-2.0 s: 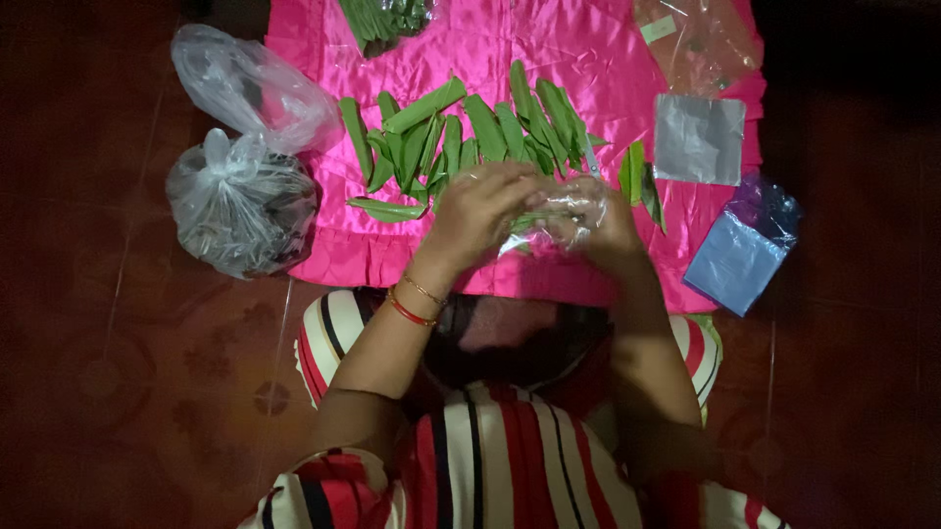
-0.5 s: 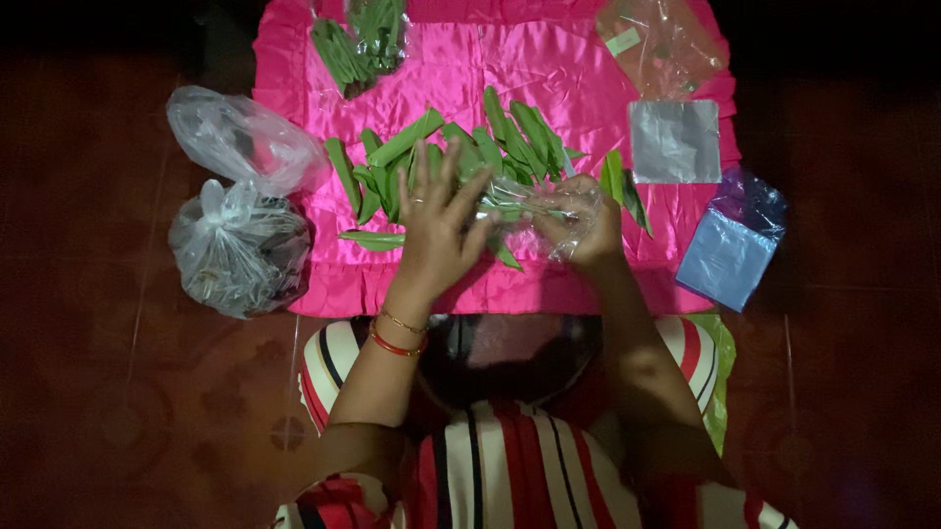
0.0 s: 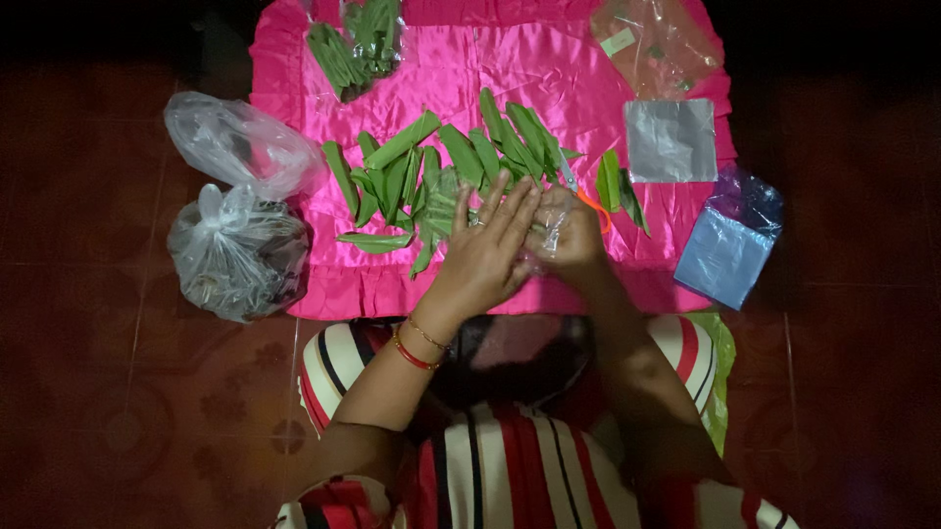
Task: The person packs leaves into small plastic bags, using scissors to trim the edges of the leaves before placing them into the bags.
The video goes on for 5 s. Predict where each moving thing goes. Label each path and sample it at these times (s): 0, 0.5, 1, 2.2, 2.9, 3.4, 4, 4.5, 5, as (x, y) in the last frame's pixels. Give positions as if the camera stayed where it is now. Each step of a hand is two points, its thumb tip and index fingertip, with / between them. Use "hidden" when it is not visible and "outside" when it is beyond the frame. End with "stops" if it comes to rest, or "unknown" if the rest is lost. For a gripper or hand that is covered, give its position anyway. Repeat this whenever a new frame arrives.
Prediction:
small clear plastic bag of leaves: (538, 229) (533, 246) (509, 258) (518, 268) (523, 275) (524, 277) (517, 273) (513, 261) (526, 273)
left hand: (545, 270)/(539, 188) (520, 252)/(533, 198) (518, 218)/(541, 211) (528, 233)/(540, 268) (533, 244)/(537, 271) (539, 247)/(538, 277) (526, 237)/(523, 270) (532, 219)/(524, 248) (539, 231)/(528, 260)
right hand: (522, 233)/(531, 211) (517, 248)/(515, 226) (545, 184)/(556, 189) (559, 151)/(561, 132) (545, 171)/(561, 172) (545, 172)/(550, 161) (610, 133)/(610, 149) (552, 191)/(580, 206) (585, 216)/(571, 198)

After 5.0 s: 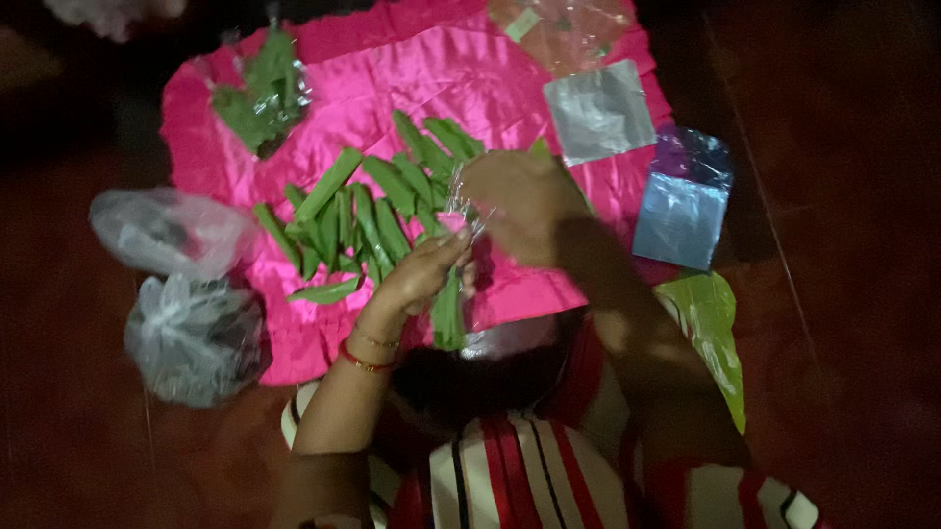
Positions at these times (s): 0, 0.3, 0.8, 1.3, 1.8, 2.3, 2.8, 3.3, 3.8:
small clear plastic bag of leaves: (450, 279) (450, 305) (448, 294) (469, 221) (491, 267) (454, 176) (442, 238) (447, 269) (437, 271)
left hand: (462, 231)/(460, 262) (477, 261)/(477, 281) (475, 261)/(470, 278) (457, 215)/(463, 216) (445, 230)/(457, 233) (401, 193)/(406, 199) (431, 221)/(426, 214) (413, 212)/(424, 210) (421, 218)/(429, 217)
right hand: (487, 211)/(462, 199) (488, 283)/(438, 236) (487, 248)/(485, 237) (490, 222)/(501, 212) (464, 207)/(487, 194) (426, 222)/(445, 216) (449, 202)/(448, 228) (440, 214)/(431, 198) (438, 214)/(432, 207)

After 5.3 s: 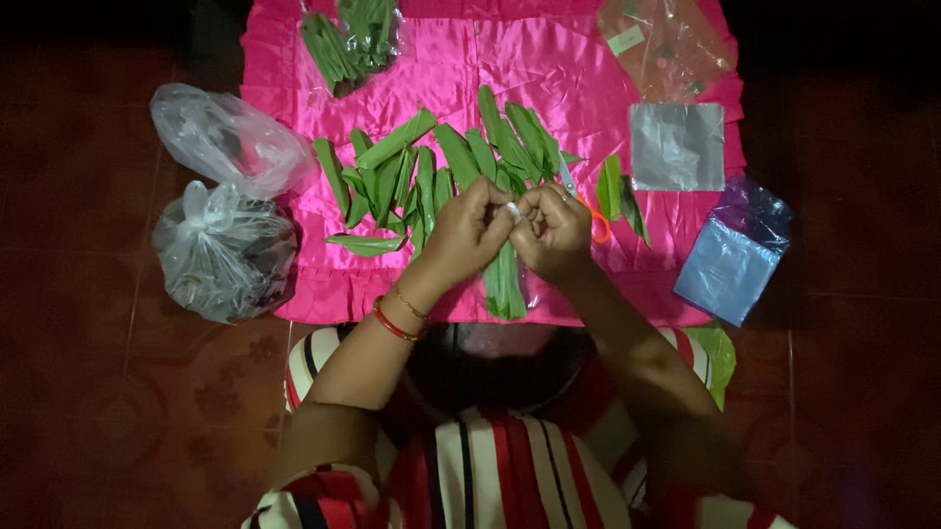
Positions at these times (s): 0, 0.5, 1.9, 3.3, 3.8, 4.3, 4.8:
small clear plastic bag of leaves: (504, 273) (501, 276) (499, 277) (525, 275) (532, 289) (466, 218) (461, 179)
left hand: (512, 212)/(503, 202) (509, 217)/(510, 205) (507, 214)/(506, 201) (525, 222)/(522, 214) (540, 245)/(538, 242) (468, 174)/(450, 156) (452, 196)/(459, 175)
right hand: (515, 216)/(524, 216) (523, 211)/(532, 208) (534, 213)/(526, 197) (533, 183)/(530, 179) (538, 166)/(537, 162) (488, 248)/(484, 224) (491, 198)/(477, 192)

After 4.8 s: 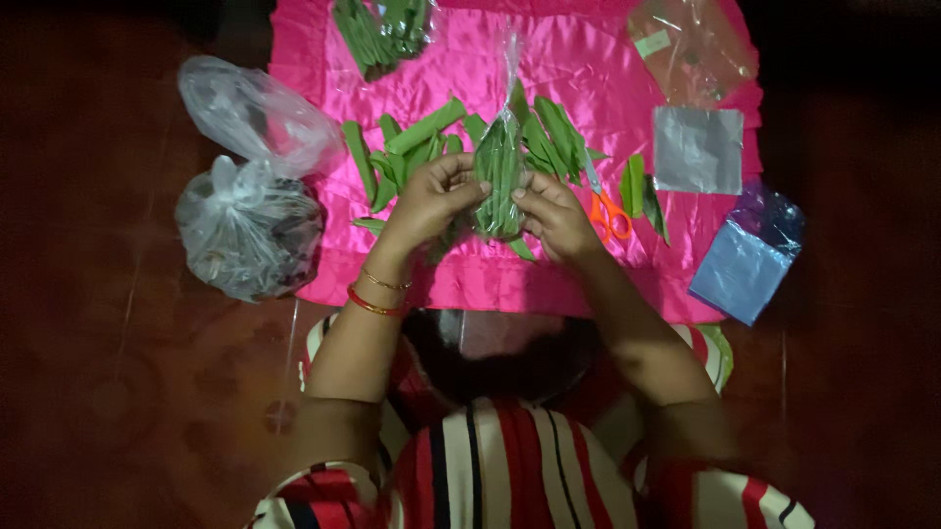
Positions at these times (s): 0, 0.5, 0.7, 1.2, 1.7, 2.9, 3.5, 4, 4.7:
small clear plastic bag of leaves: (498, 169) (400, 57) outside outside (429, 32) stops
orange-handled scissors: (601, 200) (601, 200) (601, 200) (601, 200) (601, 200) (627, 181) (555, 211) (570, 220) (578, 219)
pointed green leaf: hidden hidden hidden hidden hidden (505, 156) (526, 197) (557, 221) (563, 224)
left hand: (483, 186)/(490, 165) (382, 108)/(352, 77) (339, 88)/(315, 68) (327, 78)/(311, 63) (423, 154)/(412, 150) (494, 158)/(494, 158) (528, 194)/(532, 183) (567, 195)/(574, 190) (574, 196)/(580, 186)
right hand: (519, 191)/(505, 184) (435, 96)/(434, 64) (397, 23)/outside (395, 11)/outside (521, 117)/(526, 105) (631, 216)/(645, 230) (554, 250)/(556, 256) (566, 254)/(561, 259) (575, 258)/(569, 268)

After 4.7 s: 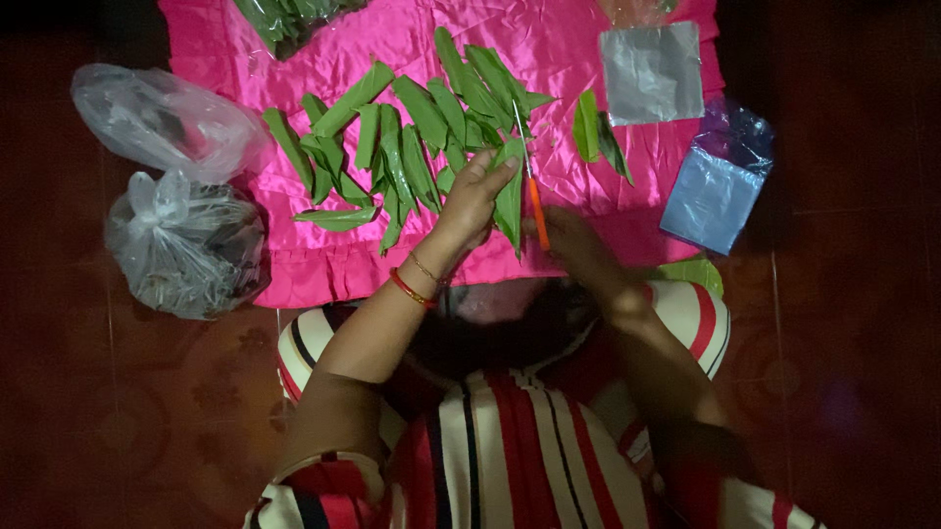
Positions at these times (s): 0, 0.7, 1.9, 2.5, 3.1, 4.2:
orange-handled scissors: (532, 182) (548, 163) (506, 180) (517, 170) (527, 170) (532, 164)
pointed green leaf: (509, 194) (389, 86) (422, 122) (454, 140) (474, 148) (464, 141)
broad green leaf with holes: (353, 100) (342, 113) (455, 134) (482, 160) (497, 159) (485, 151)
left hand: (513, 162)/(520, 148) (418, 94)/(392, 68) (468, 140)/(439, 132) (499, 163)/(470, 152) (510, 160)/(505, 143) (503, 148)/(499, 134)
right hand: (528, 227)/(526, 238) (541, 201)/(544, 220) (504, 223)/(505, 231) (519, 210)/(512, 224) (522, 205)/(519, 222) (517, 211)/(529, 210)

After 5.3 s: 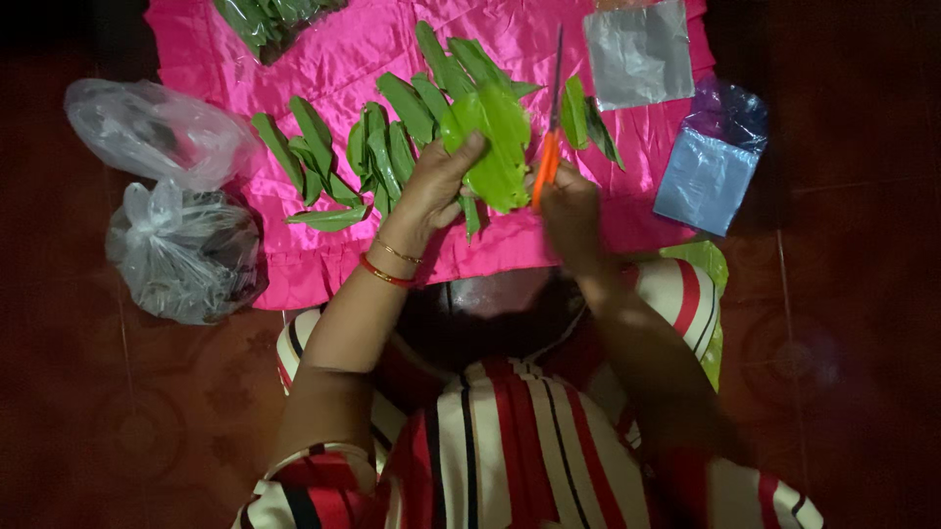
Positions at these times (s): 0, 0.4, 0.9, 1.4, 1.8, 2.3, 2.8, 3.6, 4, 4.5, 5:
orange-handled scissors: (551, 137) (539, 137) (511, 193) (495, 198) (495, 192) (494, 195) (495, 189) (504, 178) (501, 174) (504, 174) (509, 182)
pointed green leaf: hidden hidden (363, 102) (382, 105) (384, 106) (388, 107) (388, 107) (410, 120) (412, 123) (414, 125) (431, 132)
broad green leaf with holes: (490, 144) (475, 129) (407, 92) (430, 106) (432, 106) (436, 105) (438, 103) (455, 110) (456, 112) (454, 116) (470, 128)
left hand: (471, 129)/(488, 129) (476, 134)/(472, 127) (403, 86)/(407, 83) (425, 97)/(424, 90) (429, 100)/(432, 90) (431, 102)/(431, 88) (430, 99)/(430, 82) (449, 109)/(451, 98) (452, 111)/(453, 109) (456, 112)/(457, 109) (473, 125)/(473, 122)
right hand: (538, 184)/(529, 188) (528, 183)/(520, 183) (508, 244)/(517, 226) (494, 249)/(513, 239) (497, 244)/(518, 240) (499, 243)/(508, 237) (496, 238)/(513, 236) (500, 227)/(508, 228) (497, 224)/(517, 228) stops

